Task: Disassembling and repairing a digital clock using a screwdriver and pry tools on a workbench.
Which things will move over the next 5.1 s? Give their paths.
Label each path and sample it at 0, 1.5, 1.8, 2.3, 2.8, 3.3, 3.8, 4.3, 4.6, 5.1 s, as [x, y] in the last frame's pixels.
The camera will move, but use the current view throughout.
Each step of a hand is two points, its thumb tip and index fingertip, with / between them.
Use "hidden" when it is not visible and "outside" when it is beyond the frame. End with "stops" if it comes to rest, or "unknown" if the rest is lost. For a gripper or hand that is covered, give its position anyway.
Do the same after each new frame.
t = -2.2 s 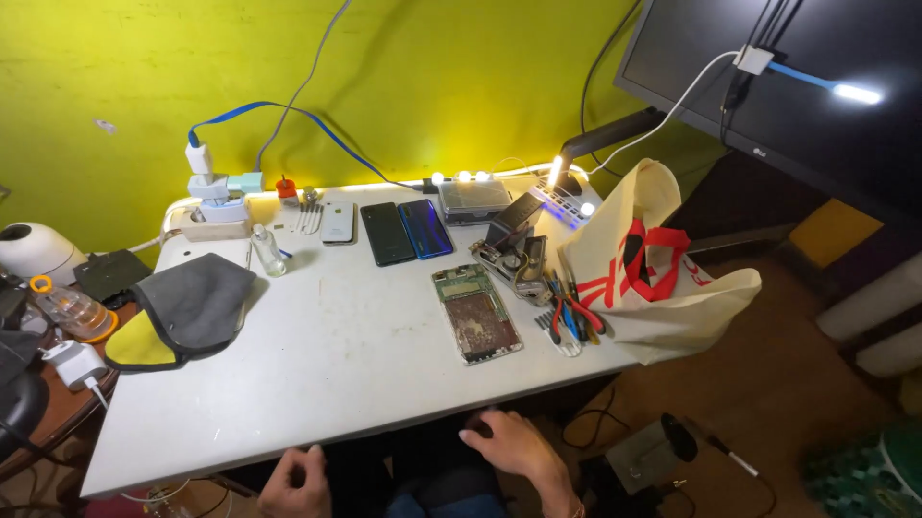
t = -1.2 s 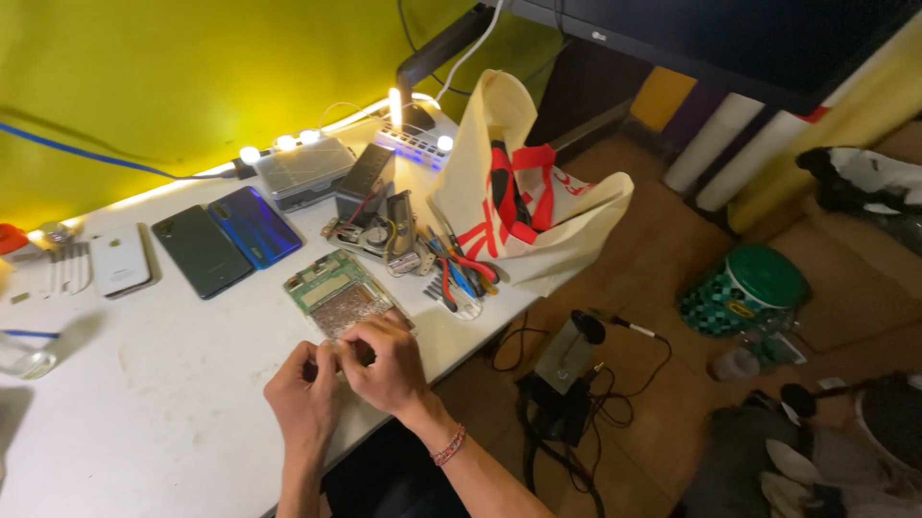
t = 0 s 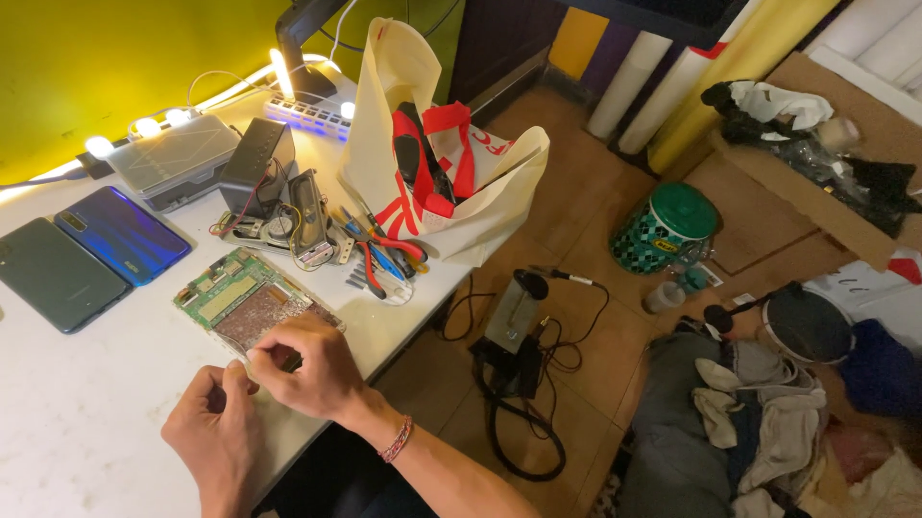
black precision screwdriver: hidden hidden hidden hidden hidden [384, 243] [300, 273] [116, 393] [125, 389] [113, 410]
red-handled pliers: [382, 258] [365, 259] [362, 258] [359, 269] [363, 281] stops
left hand: [235, 369]/[251, 398] [240, 369]/[258, 400] [241, 369]/[258, 399] [240, 370]/[257, 400] [239, 369]/[257, 400] [240, 369]/[256, 399] [234, 369]/[252, 401] [122, 409]/[103, 382] [134, 401]/[105, 377] [31, 401]/[45, 386]
right hand: [254, 352]/[263, 366] [396, 247]/[380, 244] [377, 261]/[378, 245] [374, 263]/[371, 252] [388, 250]/[386, 246] [390, 254]/[391, 244] [314, 299]/[305, 271] [142, 420]/[121, 395] [143, 419]/[127, 400] [136, 426]/[119, 399]

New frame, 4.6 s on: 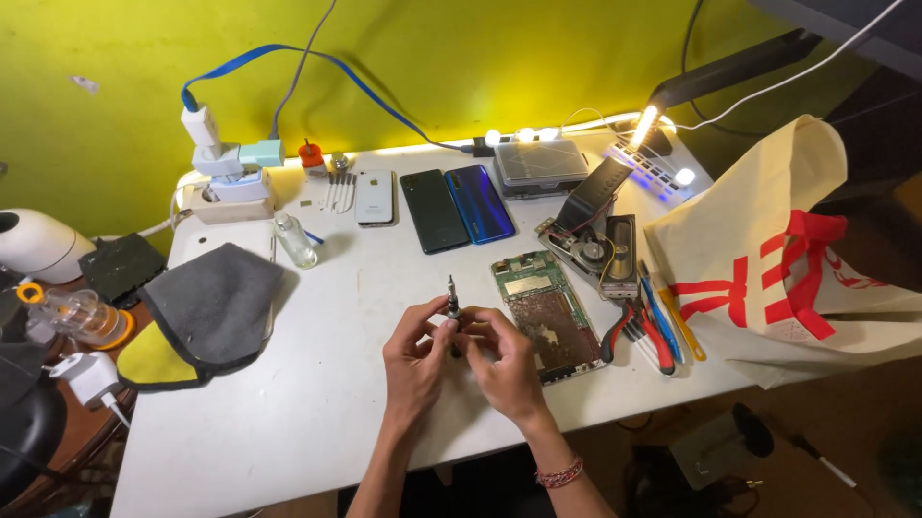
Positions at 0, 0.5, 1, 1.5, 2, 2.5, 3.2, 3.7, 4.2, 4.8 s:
black precision screwdriver: [454, 311] [451, 324] [457, 326] [456, 325] [454, 322] [456, 323] [380, 255] [381, 259] [382, 263] [358, 262]
left hand: [454, 322]/[448, 295] [421, 288]/[428, 283] [397, 285]/[410, 298] [395, 286]/[411, 297] [400, 283]/[415, 298] [400, 290]/[415, 294] [375, 292]/[356, 251] [392, 297]/[375, 253] [390, 292]/[374, 250] [378, 288]/[365, 251]
right hand: [453, 338]/[452, 319] [452, 342]/[451, 316] [460, 337]/[455, 315] [459, 338]/[454, 315] [458, 338]/[453, 315] [459, 334]/[453, 312] [389, 257]/[375, 251] [402, 260]/[384, 252] [512, 217]/[508, 200] [566, 205]/[614, 152]

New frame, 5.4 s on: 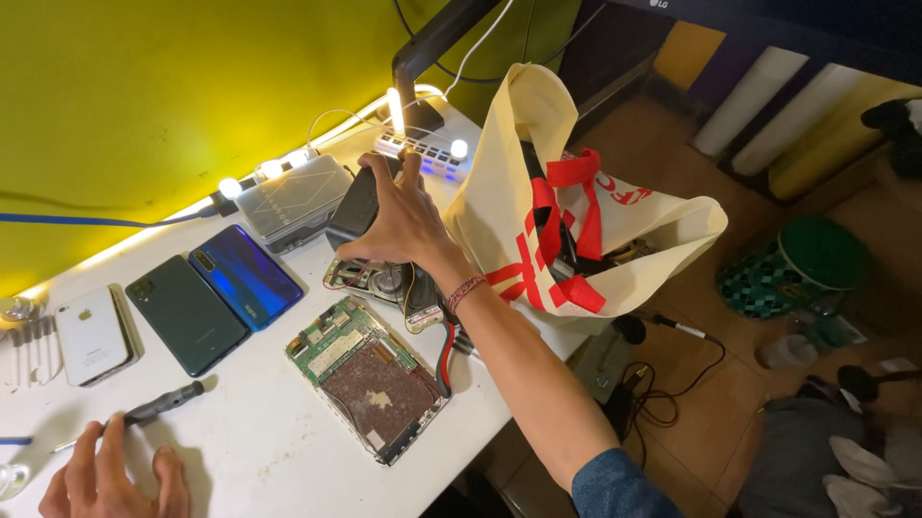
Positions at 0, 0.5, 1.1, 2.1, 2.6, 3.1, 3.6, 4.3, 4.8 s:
black digital clock: [362, 204] [290, 227] [192, 416] [181, 413] [180, 424] [201, 439] [205, 435] [205, 432] [210, 430]
left hand: [160, 453]/[115, 422] [163, 454]/[113, 419] [194, 486]/[144, 458] [126, 483]/[132, 452] [136, 480]/[90, 443] [186, 507]/[115, 458] [189, 495]/[147, 502] [178, 503]/outside [182, 498]/outside
right hand: [342, 254]/[361, 172] [258, 300]/[280, 183] outside/[188, 367] [217, 436]/[227, 363] [211, 453]/[216, 365] [242, 437]/[208, 418] [238, 452]/[204, 419] [243, 452]/[210, 402] [250, 450]/[211, 401]

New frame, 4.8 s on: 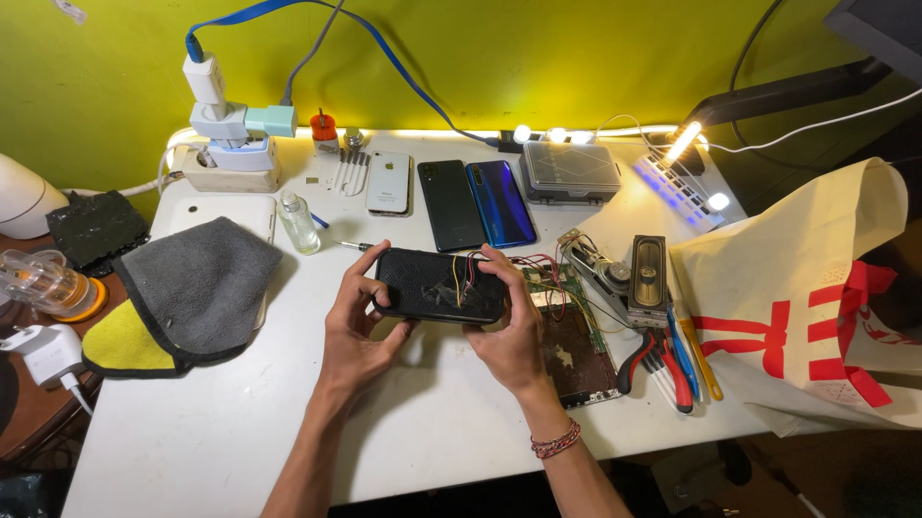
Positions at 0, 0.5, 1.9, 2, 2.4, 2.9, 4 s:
left hand: [414, 318]/[387, 308] [423, 321]/[383, 297] [410, 300]/[369, 250] [403, 293]/[379, 255] [397, 288]/[392, 264] [448, 335]/[407, 267] [443, 333]/[405, 262]
right hand: [466, 318]/[481, 264] [470, 318]/[483, 259] [467, 315]/[484, 257] [484, 298]/[484, 264] [492, 277]/[487, 252] [485, 283]/[488, 263] [480, 282]/[487, 263]

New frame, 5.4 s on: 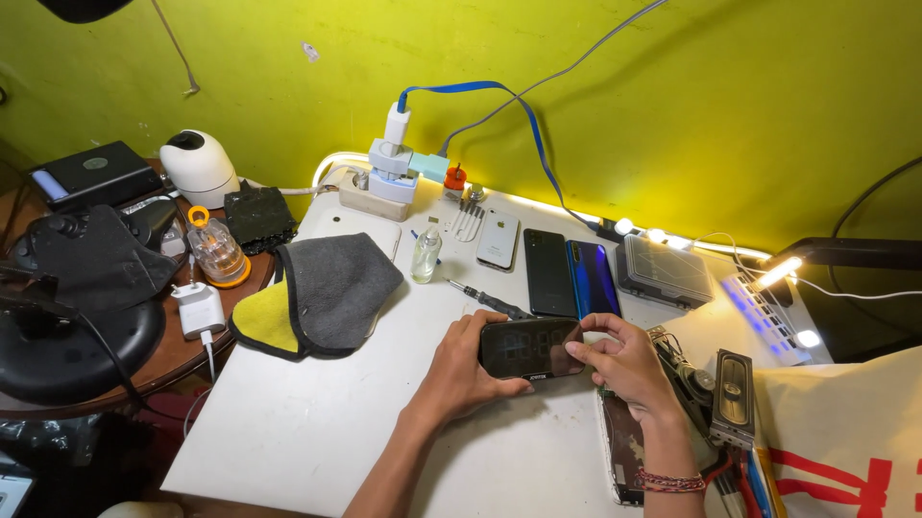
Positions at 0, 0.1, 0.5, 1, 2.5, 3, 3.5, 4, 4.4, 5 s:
black digital clock: [530, 348] [530, 348] [531, 347] [530, 345] [558, 350] stops
screwdriver bit case with clear lid: [664, 272] [664, 272] [664, 272] [664, 272] [659, 261] [657, 263] [686, 266] [649, 260] [442, 314] [419, 344]
right hand: [569, 350]/[578, 332] [569, 351]/[579, 334] [567, 347]/[575, 333] [566, 341]/[575, 332] [682, 303]/[674, 250] [670, 300]/[703, 255] [703, 301]/[736, 258] [678, 306]/[708, 240] [481, 356]/[490, 282] [454, 383]/[460, 319]

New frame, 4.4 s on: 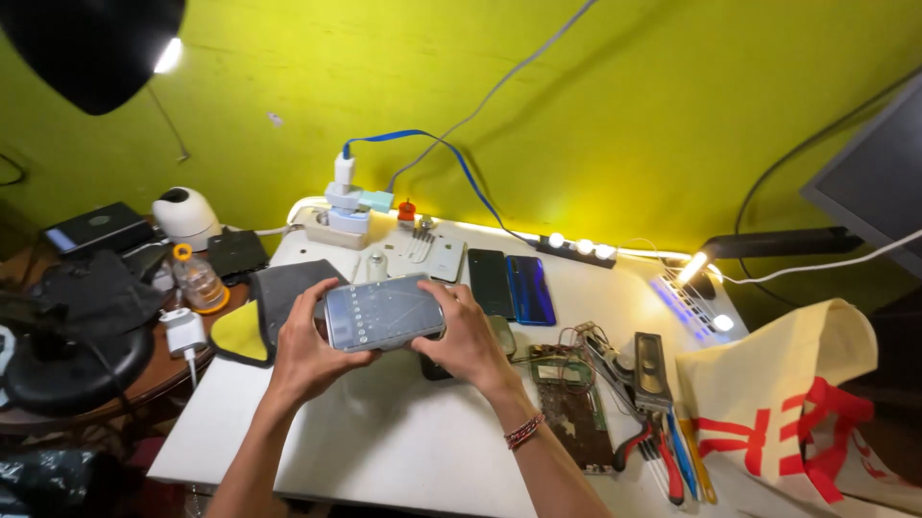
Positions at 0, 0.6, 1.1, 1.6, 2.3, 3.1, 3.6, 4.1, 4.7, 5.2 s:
screwdriver bit case with clear lid: [383, 314] [368, 343] [370, 353] [379, 350] [373, 347] [365, 342] stops
left hand: [374, 353]/[336, 279] [357, 385]/[315, 311] [365, 392]/[329, 317] [371, 393]/[330, 316] [374, 392]/[327, 320] [372, 393]/[324, 305] stops
right hand: [416, 345]/[421, 284] [400, 374]/[402, 319] [396, 386]/[384, 346] [393, 388]/[382, 352] [383, 300]/[366, 278] [385, 302]/[376, 254] [338, 347]/[339, 344] [338, 347]/[337, 344] [336, 339]/[341, 343] [337, 333]/[338, 336]

